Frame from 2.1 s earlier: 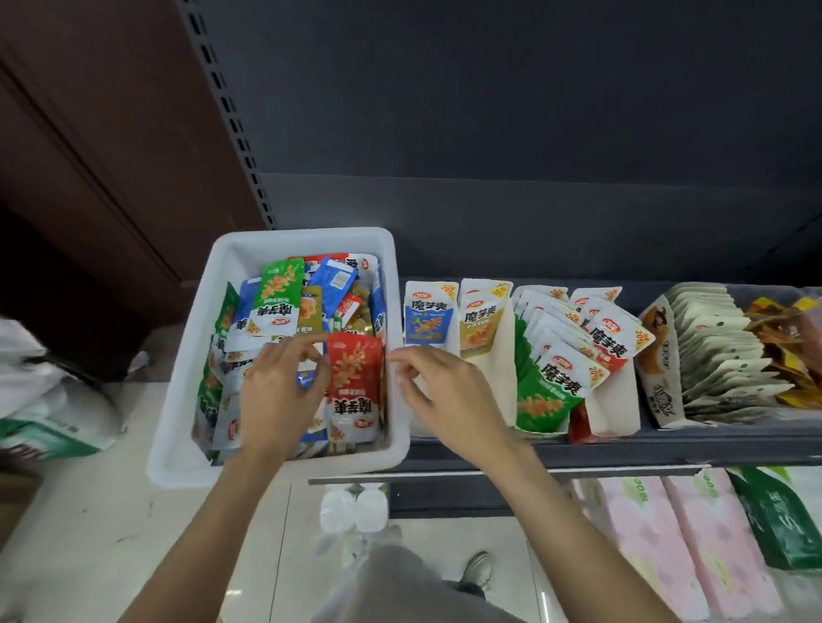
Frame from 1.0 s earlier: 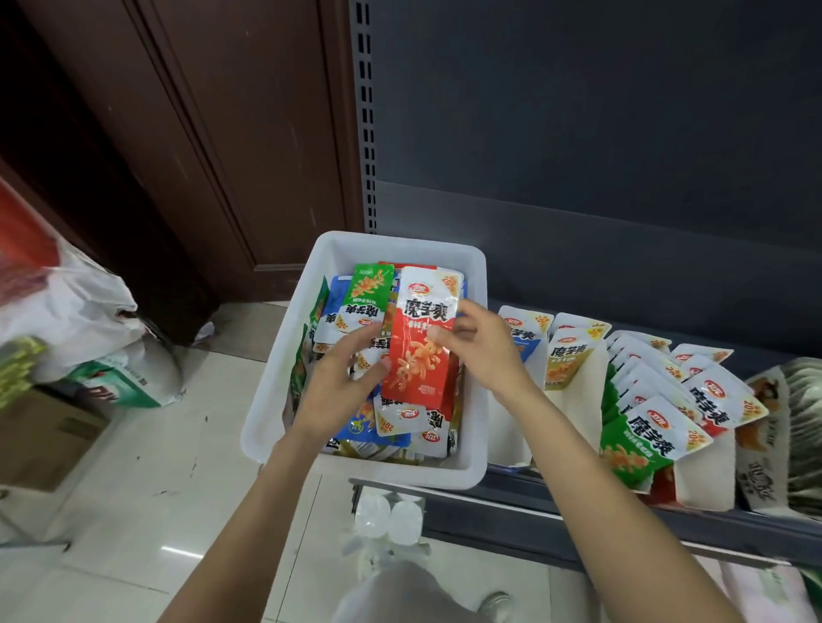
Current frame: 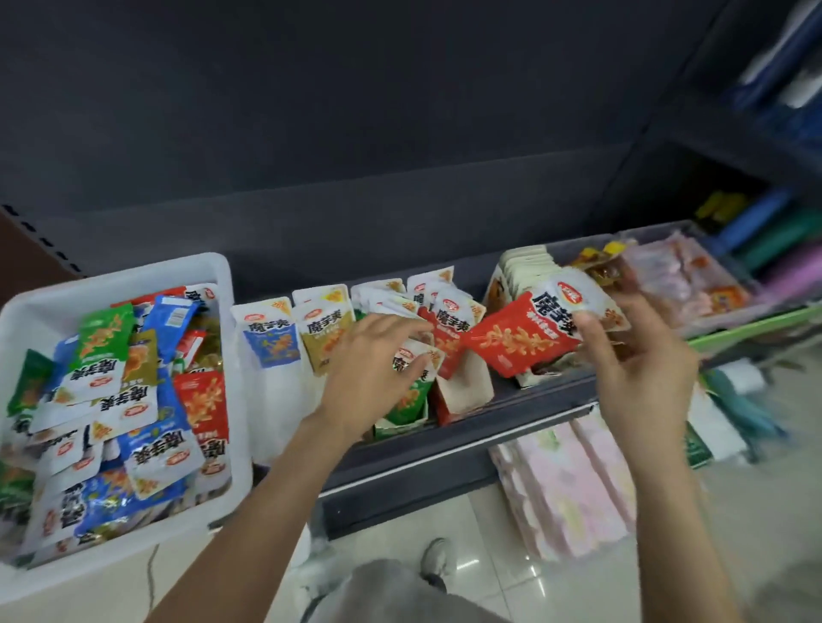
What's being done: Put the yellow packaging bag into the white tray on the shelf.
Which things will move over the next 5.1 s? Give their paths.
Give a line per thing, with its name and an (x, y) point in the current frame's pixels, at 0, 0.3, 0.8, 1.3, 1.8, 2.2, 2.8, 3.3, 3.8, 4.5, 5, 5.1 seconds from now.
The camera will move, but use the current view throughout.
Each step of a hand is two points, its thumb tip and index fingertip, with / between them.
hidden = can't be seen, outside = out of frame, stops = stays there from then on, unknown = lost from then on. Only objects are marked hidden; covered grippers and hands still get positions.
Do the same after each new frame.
red snack packet: (539, 322) (458, 335) (464, 353) (467, 344) (467, 344) (467, 344) hidden hidden hidden hidden hidden hidden
red snack packet: (203, 417) (203, 417) (203, 417) (203, 417) (230, 435) (169, 340) (433, 357) (467, 354) (468, 350) (446, 359) stops
left hand: (427, 355)/(432, 327) (421, 358)/(423, 335) (412, 347)/(414, 331) (153, 448)/(133, 418) (169, 450)/(146, 391) (112, 400)/(117, 370) (401, 324)/(410, 322) (467, 313)/(473, 312) (403, 308)/(413, 287) (351, 332)/(361, 323) (121, 450)/(104, 412) (126, 447)/(112, 406)
right hand: (582, 307)/(581, 298) (475, 319)/(475, 308) (478, 318)/(483, 295) (220, 414)/(212, 405) (200, 423)/(187, 374) (184, 329)/(210, 303) (459, 392)/(467, 382) (485, 367)/(490, 365) (488, 347)/(495, 337) (416, 343)/(411, 333) (130, 406)/(155, 382) (126, 409)/(160, 378)

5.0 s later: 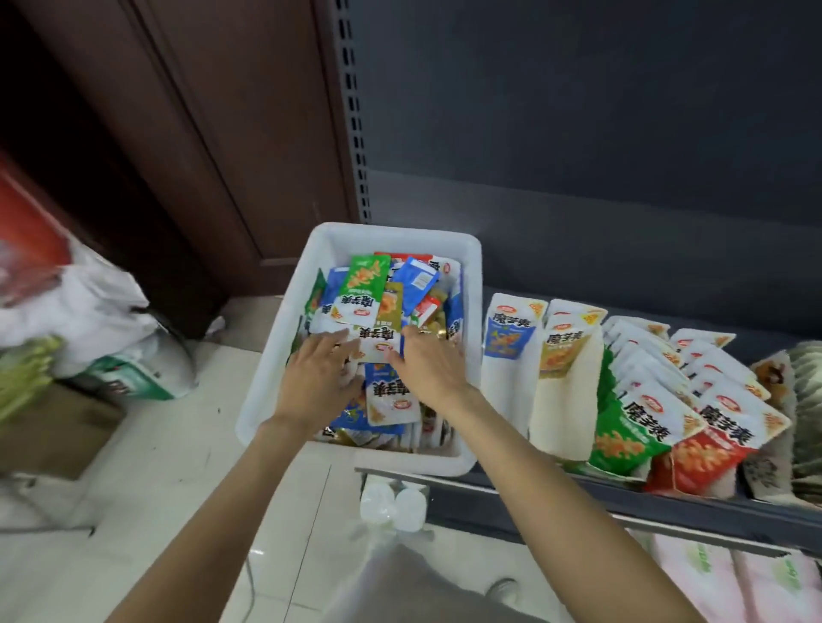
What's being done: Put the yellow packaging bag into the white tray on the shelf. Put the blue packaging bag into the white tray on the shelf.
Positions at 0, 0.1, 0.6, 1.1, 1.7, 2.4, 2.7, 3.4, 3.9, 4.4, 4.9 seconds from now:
yellow snack packet: (384, 324) (385, 322) (450, 334) (590, 350) (558, 353) (558, 343) stops
blue snack packet: (389, 388) (389, 388) (389, 388) (389, 388) (389, 388) (389, 388) (390, 360) (544, 327) (509, 340) (505, 333) (505, 333)
left hand: (359, 374)/(355, 338) (362, 373)/(360, 335) (428, 335)/(432, 305) (560, 353)/(564, 338) (549, 371)/(547, 327) (365, 385)/(357, 349) (361, 370)/(353, 335) (521, 327)/(523, 321) (485, 344)/(484, 307) (433, 321)/(430, 308) (354, 385)/(351, 353)
right hand: (386, 344)/(402, 331) (376, 344)/(401, 328) (477, 302)/(471, 302) (634, 330)/(632, 319) (580, 332)/(589, 327) (391, 376)/(400, 335) (383, 379)/(410, 326) (570, 311)/(576, 291) (547, 317)/(527, 298) (510, 310)/(499, 299) (388, 374)/(374, 326)

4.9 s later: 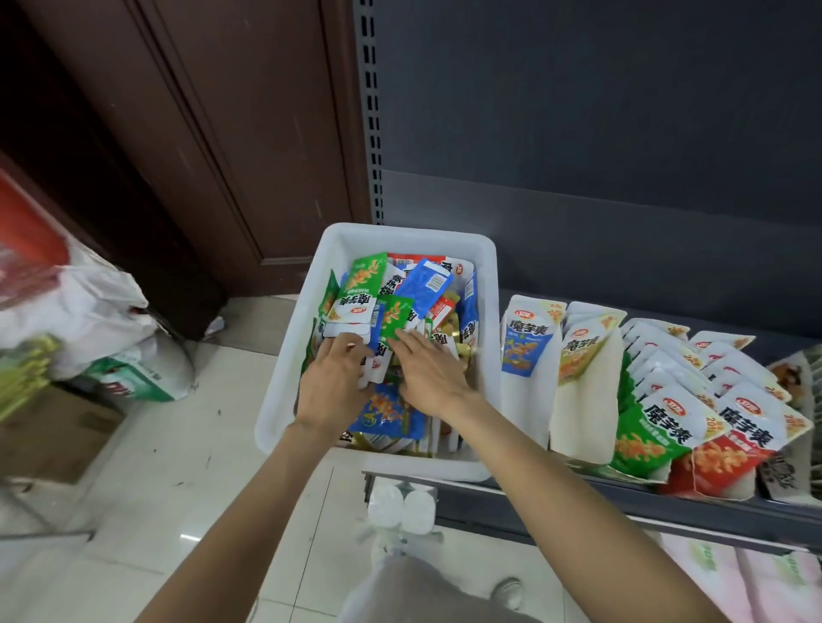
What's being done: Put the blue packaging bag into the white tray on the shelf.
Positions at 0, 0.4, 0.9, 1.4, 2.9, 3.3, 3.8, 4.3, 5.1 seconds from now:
blue snack packet: (378, 347) (388, 345) (528, 346) (576, 345) (524, 346) (529, 339) stops
green snack packet: (390, 329) (390, 329) (390, 329) (390, 329) (390, 329) (388, 327) (415, 360) (481, 344) (677, 432)
left hand: (371, 389)/(367, 355) (363, 319)/(366, 325) (469, 333)/(464, 314) (537, 375)/(550, 373) (480, 329)/(479, 309) (390, 386)/(375, 351) (378, 370)/(381, 369) (470, 351)/(471, 337) (653, 404)/(656, 395)
right hand: (404, 376)/(389, 328) (389, 379)/(407, 309) (531, 342)/(527, 338) (612, 324)/(633, 301) (542, 314)/(535, 292) (418, 350)/(389, 314) (455, 361)/(435, 342) (475, 360)/(481, 310) (703, 429)/(704, 417)

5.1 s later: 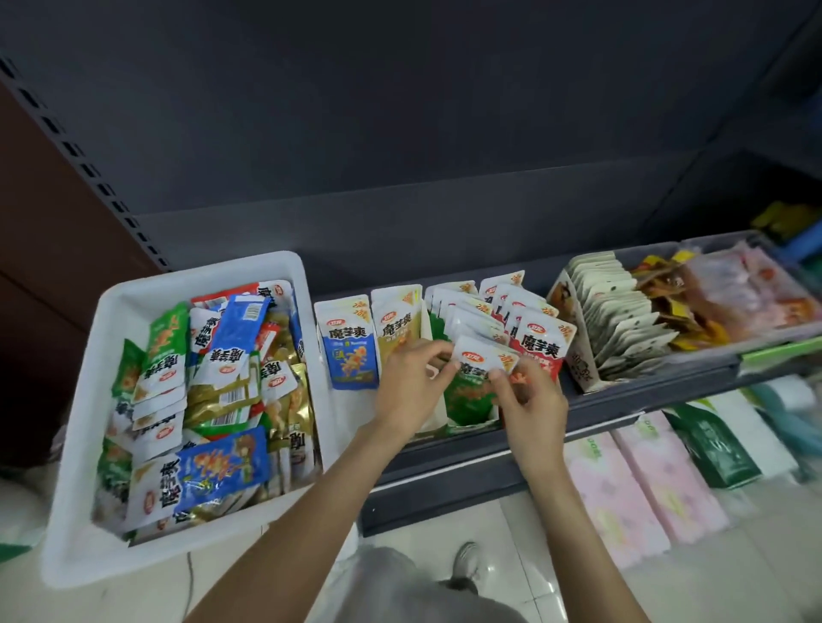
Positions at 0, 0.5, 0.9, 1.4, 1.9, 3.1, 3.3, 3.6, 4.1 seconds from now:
blue snack packet: (202, 475) (202, 475) (209, 468) (206, 466) (252, 399) (341, 338) (340, 342) (331, 362) (331, 362)
left hand: (458, 360)/(459, 351) (337, 367)/(342, 355) (224, 475)/(203, 434) (228, 472)/(201, 432) (251, 404)/(241, 388) (332, 335)/(312, 318) (315, 329)/(311, 319) (290, 329)/(290, 325) (212, 417)/(206, 388)
right hand: (494, 367)/(496, 355) (446, 366)/(433, 361) (244, 436)/(235, 411) (236, 451)/(237, 418) (301, 418)/(310, 401) (358, 322)/(373, 313) (364, 321)/(379, 317) (364, 337)/(361, 321) (251, 360)/(217, 336)

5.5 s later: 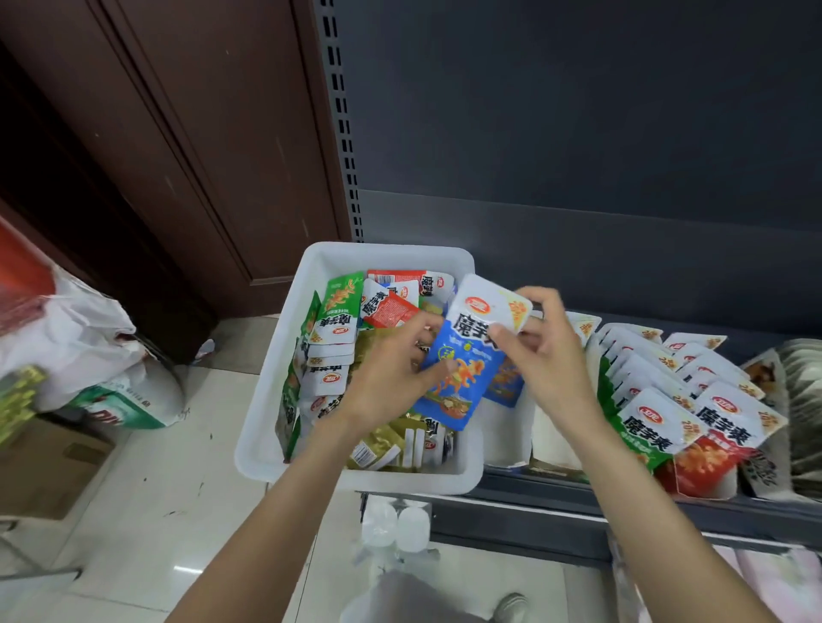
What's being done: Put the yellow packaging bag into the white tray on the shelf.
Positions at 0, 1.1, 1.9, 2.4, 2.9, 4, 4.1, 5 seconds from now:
blue snack packet: (471, 351) (515, 373) (514, 361) stops
yellow snack packet: (390, 358) (390, 358) (390, 358) (367, 352) (415, 335) (637, 355) (610, 361) (565, 356)
left hand: (457, 360)/(452, 331) (491, 370)/(481, 357) (377, 369)/(372, 351) (365, 365)/(357, 340) (352, 332)/(352, 327) (526, 378)/(522, 353) (541, 387)/(532, 360) (471, 365)/(465, 365)
right hand: (489, 326)/(508, 303) (533, 340)/(532, 339) (431, 371)/(420, 358) (391, 358)/(384, 352) (456, 348)/(450, 341) (665, 339)/(669, 325) (635, 343)/(639, 326) (538, 375)/(535, 356)

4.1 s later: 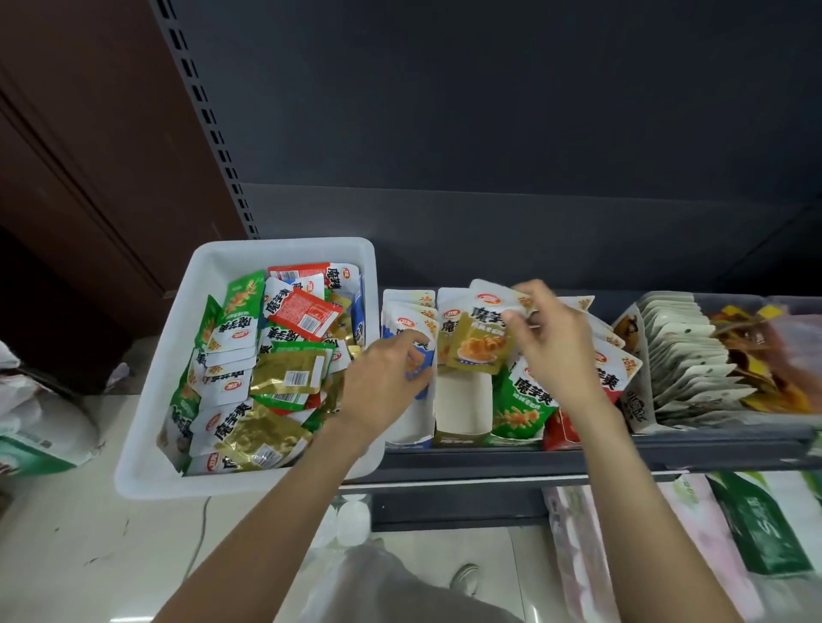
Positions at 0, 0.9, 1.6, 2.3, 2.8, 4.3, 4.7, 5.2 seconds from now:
yellow snack packet: (484, 328) (463, 330) (463, 330) hidden hidden hidden hidden hidden
yellow snack packet: (283, 374) (283, 374) (276, 382) (406, 323) (474, 327) (454, 337) stops
yellow snack packet: (254, 434) (254, 434) (254, 434) (254, 434) (254, 434) (262, 428) (276, 356) (347, 335)
left hand: (435, 361)/(426, 337) (354, 348)/(352, 349) (254, 369)/(247, 360) (390, 330)/(383, 312) (463, 322)/(456, 307) (269, 443)/(265, 394) (257, 355)/(289, 364) (353, 346)/(347, 310)
right hand: (505, 308)/(508, 293) (422, 349)/(417, 332) (310, 381)/(299, 385) (433, 349)/(438, 323) (497, 314)/(501, 288) (285, 432)/(300, 398) (334, 347)/(327, 343) (404, 369)/(408, 334)

